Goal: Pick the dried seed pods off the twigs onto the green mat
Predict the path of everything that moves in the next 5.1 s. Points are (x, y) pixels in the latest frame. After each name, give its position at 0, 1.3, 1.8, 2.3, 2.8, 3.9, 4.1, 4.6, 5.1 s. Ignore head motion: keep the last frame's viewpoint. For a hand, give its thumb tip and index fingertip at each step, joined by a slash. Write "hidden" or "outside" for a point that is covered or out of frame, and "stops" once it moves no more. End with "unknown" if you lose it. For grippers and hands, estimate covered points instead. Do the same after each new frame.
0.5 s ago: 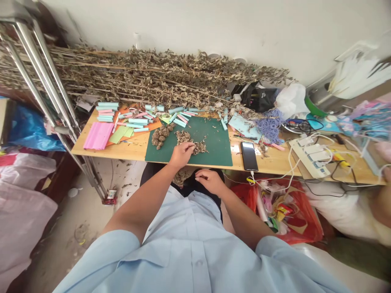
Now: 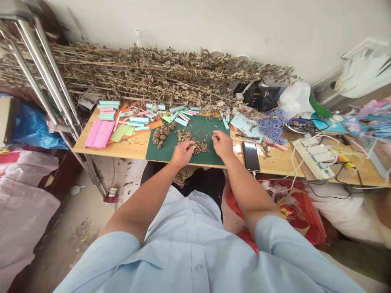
right hand: (214, 137)/(212, 133) (215, 154)/(211, 150) (210, 147)/(205, 139) (213, 147)/(210, 139) (211, 147)/(206, 139) (201, 148)/(197, 139) (201, 148)/(197, 140) (203, 148)/(199, 139) (196, 172)/(190, 172)

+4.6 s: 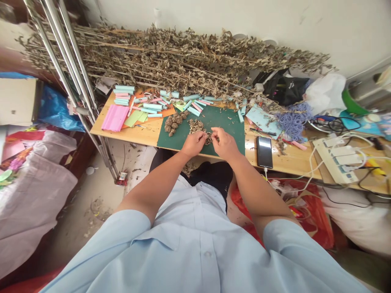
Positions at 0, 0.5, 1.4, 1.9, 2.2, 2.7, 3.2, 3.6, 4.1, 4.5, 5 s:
left hand: (206, 136)/(207, 140) (205, 137)/(207, 133) (206, 138)/(208, 136) (206, 138)/(209, 137) (206, 137)/(208, 137) (207, 138)/(209, 131) (208, 138)/(210, 138) (207, 137)/(209, 139) (205, 139)/(208, 140) (206, 137)/(207, 142) (206, 138)/(206, 143)
right hand: (214, 138)/(211, 129) (205, 162)/(199, 161) (216, 142)/(213, 138) (223, 137)/(219, 132) (221, 136)/(215, 127) (221, 135)/(218, 125) (213, 137)/(209, 125) (211, 138)/(213, 126) (213, 137)/(213, 127) (213, 142)/(211, 134) (210, 140)/(212, 132)

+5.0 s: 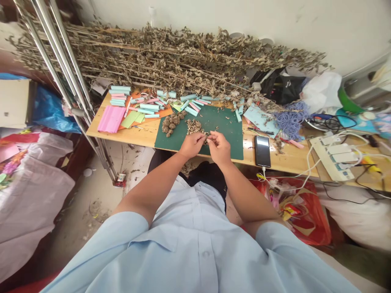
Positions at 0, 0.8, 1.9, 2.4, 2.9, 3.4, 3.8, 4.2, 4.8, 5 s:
left hand: (204, 138)/(204, 143) (201, 137)/(206, 134) (201, 140)/(206, 138) stops
right hand: (209, 140)/(210, 132) (214, 141)/(213, 133) (225, 137)/(223, 131) (224, 136)/(221, 129) (217, 138)/(213, 130) (220, 134)/(216, 128) (226, 141)/(227, 135) (222, 144)/(224, 140) (208, 157)/(208, 154) (206, 164)/(205, 161)

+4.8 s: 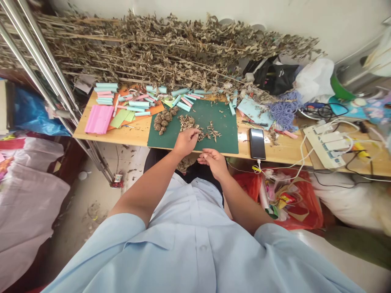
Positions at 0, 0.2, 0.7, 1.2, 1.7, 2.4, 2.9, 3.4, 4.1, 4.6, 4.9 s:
right hand: (203, 154)/(203, 151) (202, 160)/(200, 158) (222, 139)/(221, 138) (220, 134)/(219, 129) (214, 137)/(210, 133) (210, 116)/(214, 110) (205, 108)/(210, 101) (198, 116)/(196, 111) (200, 117)/(196, 114) (213, 115)/(211, 112) (202, 120)/(200, 112)

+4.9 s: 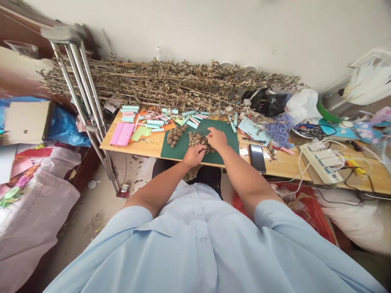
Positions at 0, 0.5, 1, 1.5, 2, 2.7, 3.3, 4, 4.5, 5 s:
left hand: (204, 151)/(207, 149) (204, 150)/(208, 150) (205, 148)/(205, 141) (205, 147)/(205, 151) (205, 148)/(205, 152) (205, 147)/(205, 150) (204, 148)/(206, 145) (205, 148)/(207, 150) stops
right hand: (208, 136)/(207, 129) (207, 139)/(207, 130) (209, 139)/(212, 132) (207, 142)/(208, 136) (205, 143)/(206, 137) (205, 144)/(208, 138) (207, 144)/(209, 139) stops

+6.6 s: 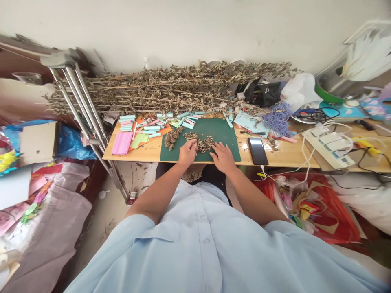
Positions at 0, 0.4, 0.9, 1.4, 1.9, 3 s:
left hand: (196, 144)/(197, 140) (192, 136)/(191, 130) (202, 138)/(199, 132) (203, 143)/(199, 133) (211, 154)/(210, 137) (211, 143)/(205, 144)
right hand: (211, 153)/(211, 146) (217, 148)/(215, 141) (208, 150)/(208, 141) (208, 145)/(208, 136) (218, 145)/(216, 139) (219, 145)/(216, 141)

